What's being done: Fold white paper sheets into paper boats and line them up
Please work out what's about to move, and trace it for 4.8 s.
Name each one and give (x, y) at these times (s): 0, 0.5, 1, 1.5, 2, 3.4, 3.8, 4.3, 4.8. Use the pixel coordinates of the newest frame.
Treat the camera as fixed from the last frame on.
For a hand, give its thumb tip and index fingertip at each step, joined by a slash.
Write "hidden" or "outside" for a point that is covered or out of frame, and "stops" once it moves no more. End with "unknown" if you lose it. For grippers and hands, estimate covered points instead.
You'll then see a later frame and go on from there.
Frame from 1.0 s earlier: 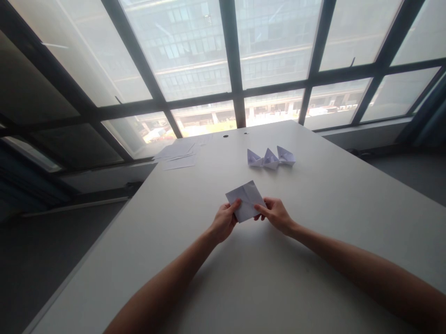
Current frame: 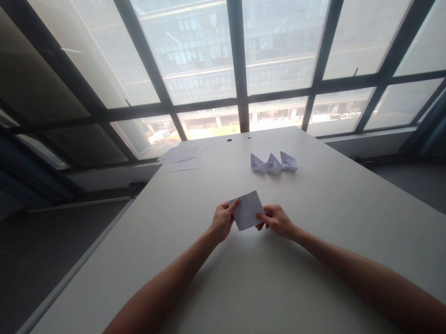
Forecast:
folded white paper: (247, 210) (247, 214) (250, 222) (255, 221) (253, 218) (255, 205) (252, 205) (253, 219) (252, 220)
left hand: (238, 200)/(243, 204) (250, 215)/(251, 209) (249, 208)/(249, 211) (249, 210)/(252, 216) (248, 205)/(251, 211) (238, 202)/(243, 204) (247, 210)/(248, 210) (236, 223)/(251, 211) (255, 224)/(253, 205)
right hand: (256, 214)/(256, 220) (257, 220)/(260, 223) (258, 213)/(265, 219) (261, 207)/(270, 216) (259, 208)/(264, 216) (265, 202)/(265, 206) (262, 204)/(262, 209) (269, 217)/(255, 217) (252, 217)/(250, 200)

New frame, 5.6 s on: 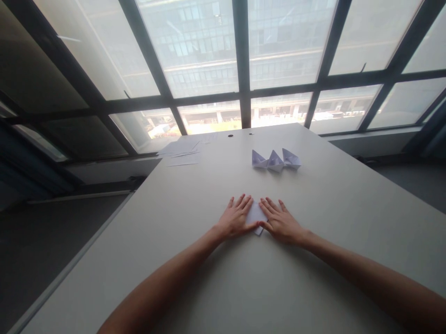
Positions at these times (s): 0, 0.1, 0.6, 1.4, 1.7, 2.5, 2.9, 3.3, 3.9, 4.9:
left hand: (261, 224)/(256, 200) (260, 224)/(256, 199) (261, 223)/(256, 199) (260, 235)/(256, 200) (260, 235)/(256, 200) (245, 218)/(243, 201) (251, 234)/(256, 217) (248, 228)/(252, 226) (245, 223)/(249, 224) (242, 213)/(241, 216)
right hand: (260, 223)/(258, 202) (260, 224)/(258, 203) (264, 212)/(262, 195) (264, 226)/(263, 205) (265, 215)/(263, 198) unknown

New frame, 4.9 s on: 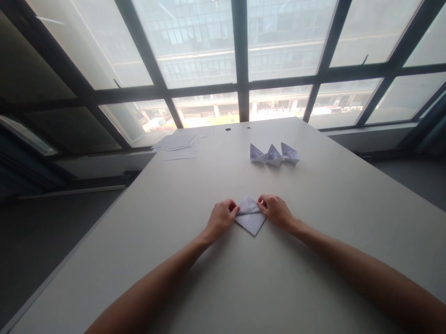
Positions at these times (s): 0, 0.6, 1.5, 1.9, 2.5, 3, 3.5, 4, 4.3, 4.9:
folded white paper: (250, 215) (251, 214) (251, 215) (251, 215) (251, 215) (252, 217) (252, 218) (251, 220) (251, 224) (250, 218)
left hand: (239, 207)/(238, 211) (238, 208)/(236, 212) (234, 217)/(235, 217) (232, 217)/(235, 220) (231, 218)/(234, 224) (237, 217)/(233, 221) (243, 210)/(238, 208) (248, 212)/(245, 199) (251, 210)/(245, 223) (244, 205)/(244, 216)

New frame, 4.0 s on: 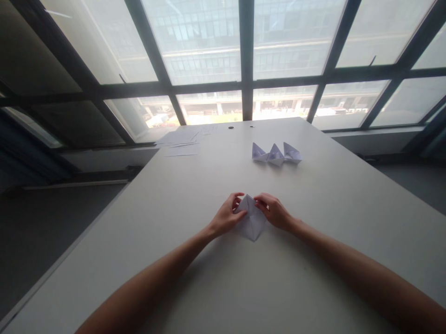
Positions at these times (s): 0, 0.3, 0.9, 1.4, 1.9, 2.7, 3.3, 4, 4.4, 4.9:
folded white paper: (251, 218) (251, 222) (250, 215) (250, 214) (252, 212) (259, 204) (259, 205) (258, 205) (254, 211) (254, 214)
left hand: (248, 210)/(246, 197) (251, 208)/(245, 220) (245, 203)/(245, 214) (244, 202)/(246, 212) (245, 202)/(250, 208) (249, 214)/(246, 224) (251, 215)/(245, 228) (250, 215)/(244, 228) (252, 211)/(254, 211) (251, 212)/(253, 213)
right hand: (256, 204)/(252, 203) (256, 204)/(253, 204) (259, 200)/(264, 210) (261, 197)/(267, 210) (252, 207)/(251, 211) (259, 200)/(258, 203) (259, 200)/(258, 202) (256, 204)/(257, 205) (252, 210)/(250, 207) (265, 194)/(264, 206)

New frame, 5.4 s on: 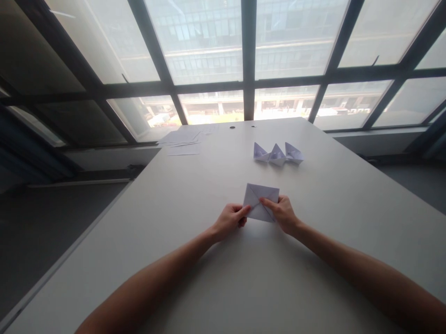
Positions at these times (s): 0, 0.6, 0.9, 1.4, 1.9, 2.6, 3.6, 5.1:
folded white paper: (261, 202) (254, 199) (254, 208) (252, 206) (251, 204) (255, 207) stops
left hand: (252, 206)/(244, 223) (241, 203)/(247, 198) (241, 213)/(248, 210) (241, 210)/(240, 216) (241, 208)/(248, 201) (246, 203)/(250, 203) (246, 205)/(248, 208) (251, 208)/(253, 208)
right hand: (261, 199)/(259, 199) (262, 204)/(261, 190) (263, 211)/(260, 215) (261, 202)/(261, 209) (258, 200)/(257, 201) (260, 199)/(261, 195) (265, 198)/(260, 199) (253, 212)/(251, 212)

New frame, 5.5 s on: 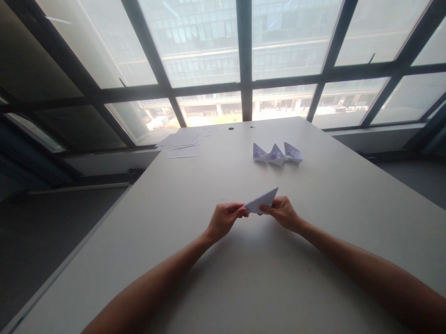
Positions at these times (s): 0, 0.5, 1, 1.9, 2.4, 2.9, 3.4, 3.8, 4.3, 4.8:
folded white paper: (262, 202) (264, 201) (264, 202) (261, 202) (259, 204) (258, 209) (250, 220) (249, 231) (254, 214) (259, 199)
left hand: (247, 208)/(250, 210) (244, 209)/(245, 208) (249, 216)/(245, 202) (242, 206)/(242, 205) (233, 193)/(245, 208) (248, 210)/(253, 223) (253, 210)/(254, 218) (251, 206)/(253, 213) (253, 210)/(255, 229) (254, 212)/(252, 232)
right hand: (261, 208)/(258, 208) (263, 207)/(260, 206) (263, 207)/(261, 208) (261, 206)/(257, 209) (260, 207)/(260, 214) (258, 213)/(258, 217) (254, 226)/(258, 231) (253, 235)/(260, 239) (255, 218)/(259, 222) (259, 205)/(264, 212)

